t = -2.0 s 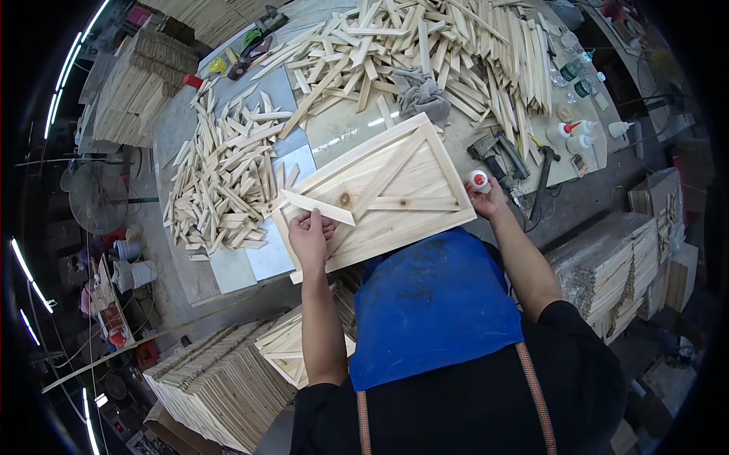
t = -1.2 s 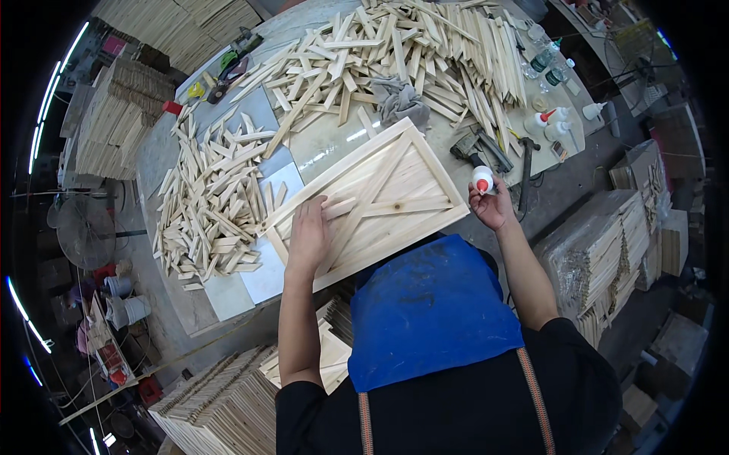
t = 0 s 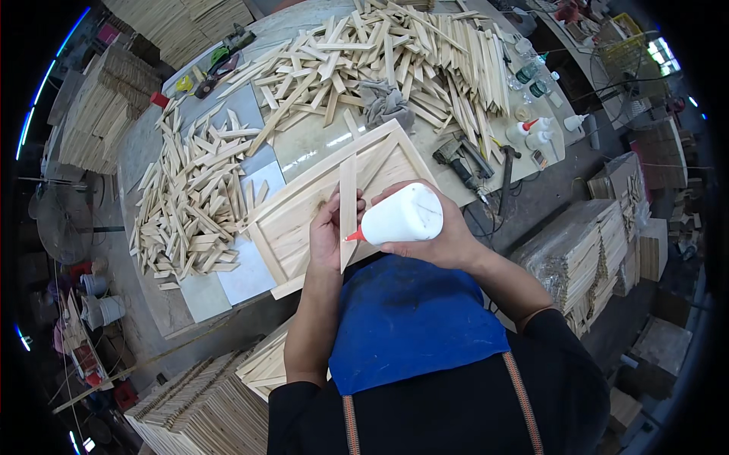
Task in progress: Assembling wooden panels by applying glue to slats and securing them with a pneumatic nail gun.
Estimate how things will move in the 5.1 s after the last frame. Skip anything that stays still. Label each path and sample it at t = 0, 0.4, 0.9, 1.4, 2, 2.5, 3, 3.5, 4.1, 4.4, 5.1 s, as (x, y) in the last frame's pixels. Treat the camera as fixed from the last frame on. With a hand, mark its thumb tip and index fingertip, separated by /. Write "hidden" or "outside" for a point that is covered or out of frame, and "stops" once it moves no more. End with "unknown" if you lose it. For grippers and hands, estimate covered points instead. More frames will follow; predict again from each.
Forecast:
short wooden slat with angled ends: (347, 213) (348, 205) (357, 208) (361, 207) (336, 223) (320, 202) (309, 204) (289, 212) (296, 207) stops
white glue bottle with red nozzle: (399, 216) (404, 222) (416, 170) (415, 214) (472, 153) (448, 184) stops
left hand: (335, 195)/(348, 180) (333, 192)/(349, 178) (340, 194)/(353, 176) (344, 195)/(359, 181) (311, 214)/(313, 197) (298, 221)/(309, 201) (318, 221)/(324, 200) (310, 226)/(315, 203) (304, 226)/(316, 204) (310, 222)/(317, 207) (314, 217)/(313, 208)
right hand: (386, 247)/(390, 196) (387, 253)/(395, 208) (395, 192)/(412, 157) (397, 238)/(404, 199) (483, 147)/(470, 148) (452, 177)/(436, 179) (468, 189)/(449, 195) (463, 179)/(449, 183) (448, 188)/(445, 187) (446, 190)/(445, 187) (472, 177)/(475, 169)

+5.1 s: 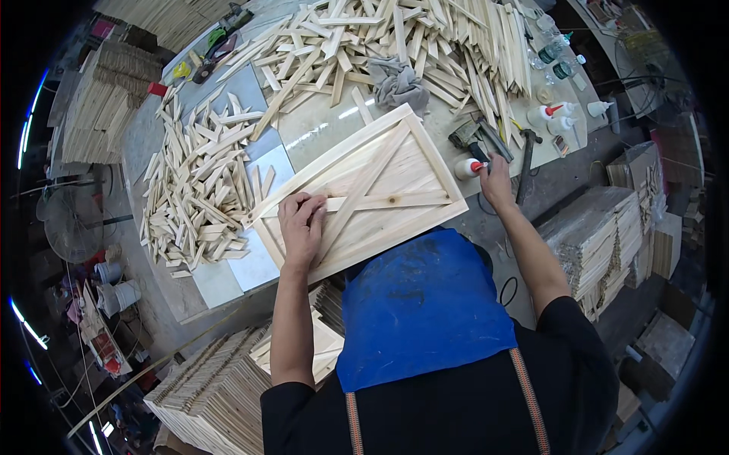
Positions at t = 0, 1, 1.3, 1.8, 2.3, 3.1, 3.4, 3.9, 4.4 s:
green pneumatic nail gun: (478, 142) (510, 138) (524, 168) (378, 198) (371, 201) (290, 201) (290, 197) (382, 200) (536, 193)
left hand: (321, 209)/(320, 200) (324, 211)/(323, 202) (325, 212)/(326, 200) (325, 211)/(329, 195) (318, 215)/(312, 194) (277, 212)/(268, 198) (278, 212)/(271, 197) (278, 213)/(269, 196) (318, 213)/(319, 193)
right hand: (489, 163)/(493, 155) (507, 150)/(518, 137) (529, 175)/(530, 164) (377, 213)/(380, 200) (368, 216)/(378, 203) (289, 216)/(308, 213) (291, 213)/(308, 208) (378, 215)/(393, 208) (525, 194)/(533, 203)

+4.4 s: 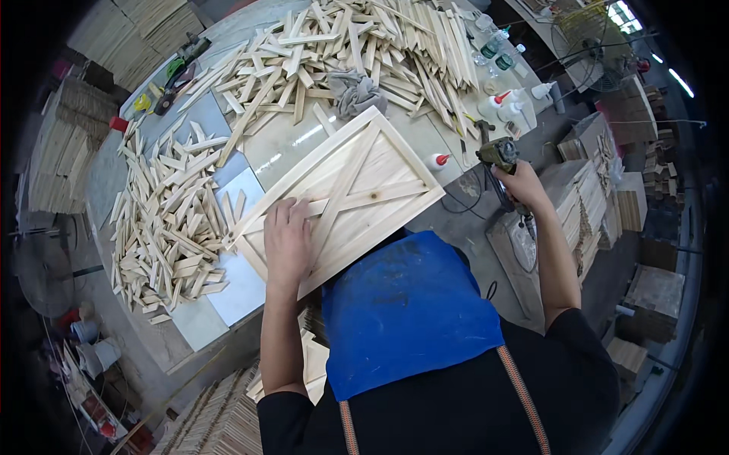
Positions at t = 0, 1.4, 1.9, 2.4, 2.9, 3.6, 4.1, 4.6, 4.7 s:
green pneumatic nail gun: (505, 168) (495, 170) (509, 181) (504, 183) (488, 157) (505, 146) (492, 138) (490, 140) (485, 142)
left hand: (302, 222)/(301, 200) (486, 182)/(488, 203) (497, 224)/(495, 235) (488, 205)/(492, 217) (485, 181)/(488, 189) (505, 165)/(505, 169) (497, 160)/(498, 163) (496, 161)/(495, 163) (492, 164)/(491, 166)
right hand: (494, 172)/(502, 180) (503, 160)/(484, 162) (516, 170)/(504, 173) (507, 173)/(497, 178) (508, 135)/(508, 137) (508, 135)/(511, 138) (493, 121)/(496, 122) (488, 119)/(488, 121) (487, 121)/(488, 124)

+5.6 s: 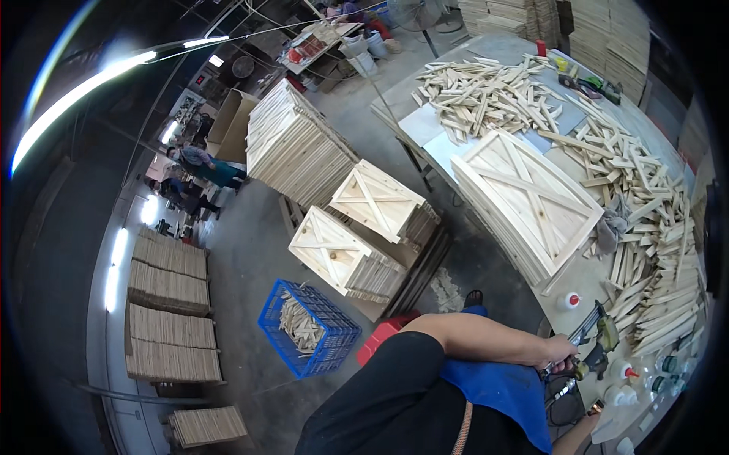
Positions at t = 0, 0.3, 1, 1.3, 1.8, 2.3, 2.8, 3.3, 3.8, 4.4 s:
green pneumatic nail gun: (596, 340) (593, 353) (592, 342) (599, 351) (597, 350) (594, 353) stops
small copper-colored strip of nails: (597, 406) (587, 416) (608, 412) (621, 396) (617, 377) (606, 329) (602, 323) (597, 322) (594, 324) (591, 326)
left hand: (576, 354)/(572, 358) (571, 364)/(567, 368) (564, 342)/(561, 345) (569, 347)/(565, 350) (567, 346)/(564, 349) (570, 345)/(564, 353) stops
right hand: (587, 405)/(587, 404) (593, 398)/(594, 396) (605, 411)/(604, 411) (618, 399)/(619, 397) (614, 382)/(616, 380) (600, 334)/(604, 334) (599, 324)/(601, 324) (595, 324)/(600, 323) (590, 329)/(599, 324) (581, 332)/(590, 332)

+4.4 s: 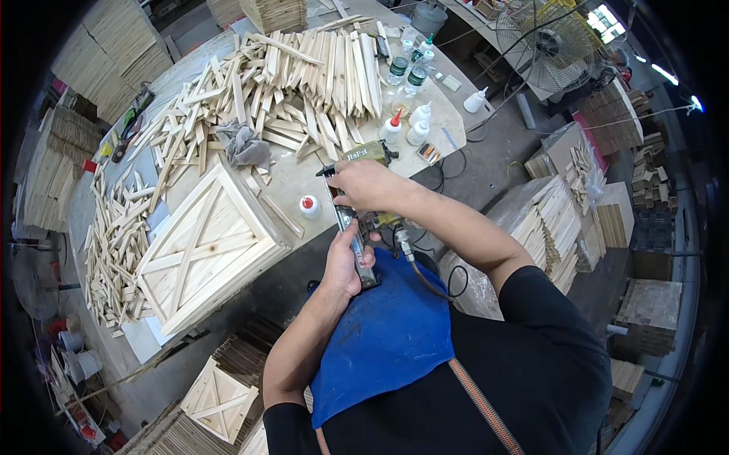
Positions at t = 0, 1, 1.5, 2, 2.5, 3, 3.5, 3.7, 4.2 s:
green pneumatic nail gun: (364, 184) (361, 180) (362, 181) (362, 182) (354, 176) (375, 177) (324, 215) (313, 219) (294, 221)
small copper-colored strip of nails: (333, 189) (329, 183) (329, 187) (328, 188) (320, 183) (340, 172) hidden hidden hidden
left hand: (353, 221)/(362, 225) (348, 217)/(361, 219) (350, 220)/(362, 223) (349, 221)/(360, 224) (341, 219)/(356, 222) (353, 230)/(349, 218) (300, 275)/(261, 235) (305, 269)/(282, 236) (223, 273)/(213, 253)
right hand: (338, 202)/(339, 189) (335, 194)/(331, 176) (336, 196)/(335, 180) (336, 197)/(334, 182) (386, 142)/(387, 132) (376, 148)/(364, 163) (332, 193)/(322, 208) (313, 202)/(310, 214) (286, 238)/(286, 228)

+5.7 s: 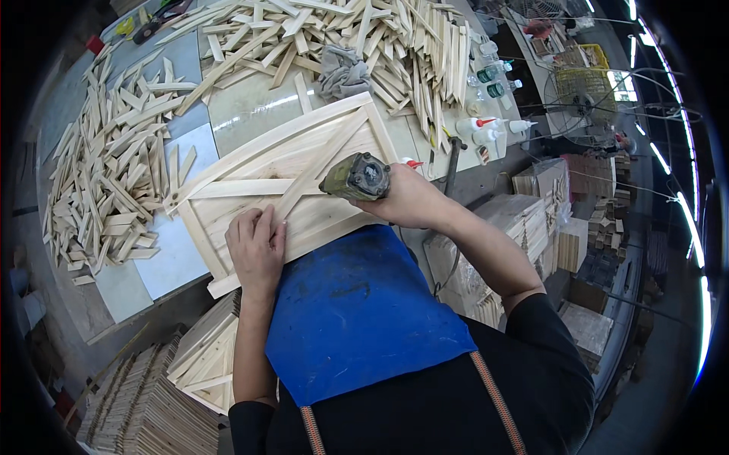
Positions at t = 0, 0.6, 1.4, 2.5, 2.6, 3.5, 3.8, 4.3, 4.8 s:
green pneumatic nail gun: (362, 182) (354, 181) (504, 226) (338, 183) (335, 179) (328, 167) (311, 173) (244, 167) (238, 167)
left hand: (280, 226)/(269, 206) (284, 227)/(271, 208) (302, 201)/(297, 173) (258, 196)/(262, 178) (257, 196)/(262, 179) (255, 206)/(261, 179) (197, 205)/(183, 181) (201, 198)/(188, 178) (203, 196)/(190, 178)
right hand: (359, 205)/(365, 195) (349, 200)/(355, 189) (496, 226)/(496, 223) (339, 209)/(349, 196) (335, 206)/(345, 194) (318, 190)/(321, 175) (306, 198)/(307, 183) (240, 192)/(245, 175) (233, 191)/(239, 174)

